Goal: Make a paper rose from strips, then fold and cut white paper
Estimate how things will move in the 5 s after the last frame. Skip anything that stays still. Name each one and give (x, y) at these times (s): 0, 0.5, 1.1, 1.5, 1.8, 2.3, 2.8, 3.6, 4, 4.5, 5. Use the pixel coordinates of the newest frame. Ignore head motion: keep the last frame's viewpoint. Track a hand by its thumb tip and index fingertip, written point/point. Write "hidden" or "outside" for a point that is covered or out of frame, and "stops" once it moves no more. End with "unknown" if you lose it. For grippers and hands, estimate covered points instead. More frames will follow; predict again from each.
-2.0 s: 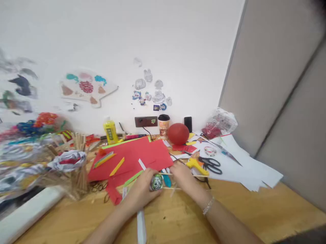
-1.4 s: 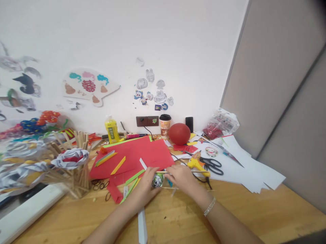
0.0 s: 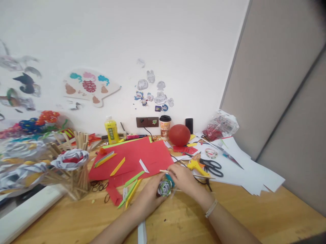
green and white paper rose: (165, 187) (161, 181) (161, 190) (160, 193) (160, 194) (160, 196) (161, 198) (161, 198) (158, 185) (159, 182) (160, 181)
thin wooden stick: (185, 174) (187, 172) (187, 176) (186, 174) (187, 177) (186, 177) (188, 183) (189, 174) stops
left hand: (165, 195)/(167, 174) (160, 188)/(160, 168) (160, 181)/(164, 181) (157, 182)/(161, 186) (155, 186)/(162, 187) (160, 184)/(162, 190) (160, 186)/(166, 189) (156, 188)/(159, 192) (155, 176)/(157, 178) stops
right hand: (170, 172)/(169, 173) (167, 174)/(168, 175) (163, 178)/(166, 181) (164, 182)/(168, 184) (164, 182)/(167, 185) (165, 184)/(166, 184) (164, 186)/(167, 185) (172, 177)/(173, 176) (165, 172)/(162, 177) (162, 174)/(156, 177) (162, 175)/(156, 176)

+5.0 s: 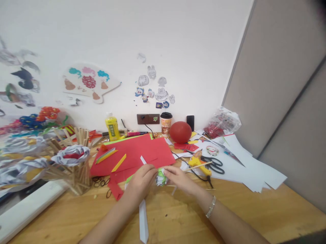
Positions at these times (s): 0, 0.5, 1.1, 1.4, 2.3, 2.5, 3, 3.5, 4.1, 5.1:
left hand: (156, 173)/(159, 173) (156, 176)/(161, 171) (157, 174)/(157, 177) (156, 176)/(160, 175) (157, 176)/(160, 174) (158, 176)/(159, 176) (158, 178)/(164, 174) (157, 178)/(163, 173) (157, 177)/(163, 171) (161, 183)/(161, 169)
right hand: (163, 172)/(157, 172) (163, 172)/(157, 173) (163, 174)/(157, 174) (163, 174)/(157, 174) (163, 173)/(158, 175) (163, 173)/(159, 175) (163, 173)/(159, 176) (163, 173)/(159, 176) (164, 171)/(158, 176) (167, 166)/(162, 171)

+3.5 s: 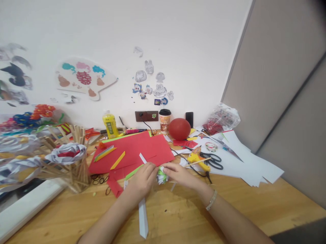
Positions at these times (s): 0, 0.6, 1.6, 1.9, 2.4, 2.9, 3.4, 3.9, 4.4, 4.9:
green and white paper rose: (162, 176) (162, 177) (158, 172) (156, 171) (151, 167) (154, 170) (157, 173) stops
left hand: (156, 175)/(161, 170) (156, 174)/(162, 168) (160, 179)/(160, 166) (158, 177)/(156, 167) (152, 172)/(152, 162) (155, 175)/(156, 165) (158, 177)/(159, 169) (161, 180)/(161, 173) stops
right hand: (162, 169)/(158, 173) (163, 168)/(157, 172) (166, 163)/(161, 167) (169, 184)/(170, 180) (170, 179)/(169, 179) (174, 162)/(173, 164) (165, 167)/(169, 169) (163, 169)/(169, 170) (166, 170)/(162, 167) (167, 169)/(168, 172)

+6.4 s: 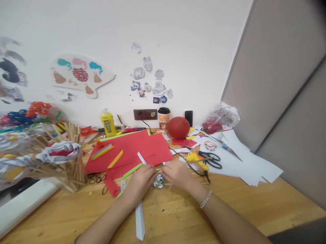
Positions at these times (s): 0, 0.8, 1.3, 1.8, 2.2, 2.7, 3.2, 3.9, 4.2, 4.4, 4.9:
green and white paper rose: (159, 180) (159, 181) (159, 184) (160, 181) (157, 173) stops
thin wooden stick: (184, 165) (183, 170) (187, 167) (184, 173) (185, 177) stops
left hand: (156, 173)/(157, 177) (157, 173)/(158, 177) (156, 172)/(156, 178) (155, 173)/(155, 176) (152, 167)/(153, 169) (152, 167)/(153, 168) (151, 168)/(153, 167) (153, 168)/(155, 169) (152, 168)/(154, 169) (151, 168)/(152, 167) (151, 170)/(155, 166)
right hand: (161, 171)/(166, 174) (161, 171)/(164, 174) (165, 172)/(167, 173) (166, 168)/(166, 171) (161, 164)/(157, 172) (162, 164)/(156, 166) stops

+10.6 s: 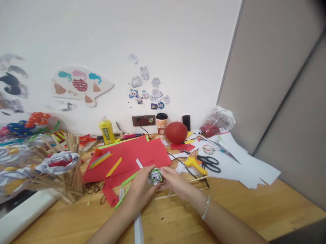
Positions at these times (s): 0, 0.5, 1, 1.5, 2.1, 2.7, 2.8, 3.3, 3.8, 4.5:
green and white paper rose: (155, 176) (151, 175) (155, 181) (156, 185) (157, 185) (157, 185) (158, 186) stops
thin wooden stick: (184, 182) (182, 181) (183, 171) (184, 172) (183, 173) (183, 174) (183, 174) (184, 177) stops
left hand: (156, 181)/(156, 167) (152, 178)/(152, 164) (155, 184)/(157, 166) (156, 190)/(161, 171) (155, 178)/(155, 184) (153, 179)/(156, 181) (153, 180)/(156, 184) (154, 180)/(155, 186) stops
right hand: (159, 170)/(156, 174) (166, 185)/(166, 187) (160, 177)/(163, 179) (159, 178)/(164, 179) (159, 178)/(165, 178) (159, 178)/(165, 178) (159, 179)/(165, 179) (158, 180)/(165, 183) (162, 180)/(162, 178) (161, 179)/(165, 183)

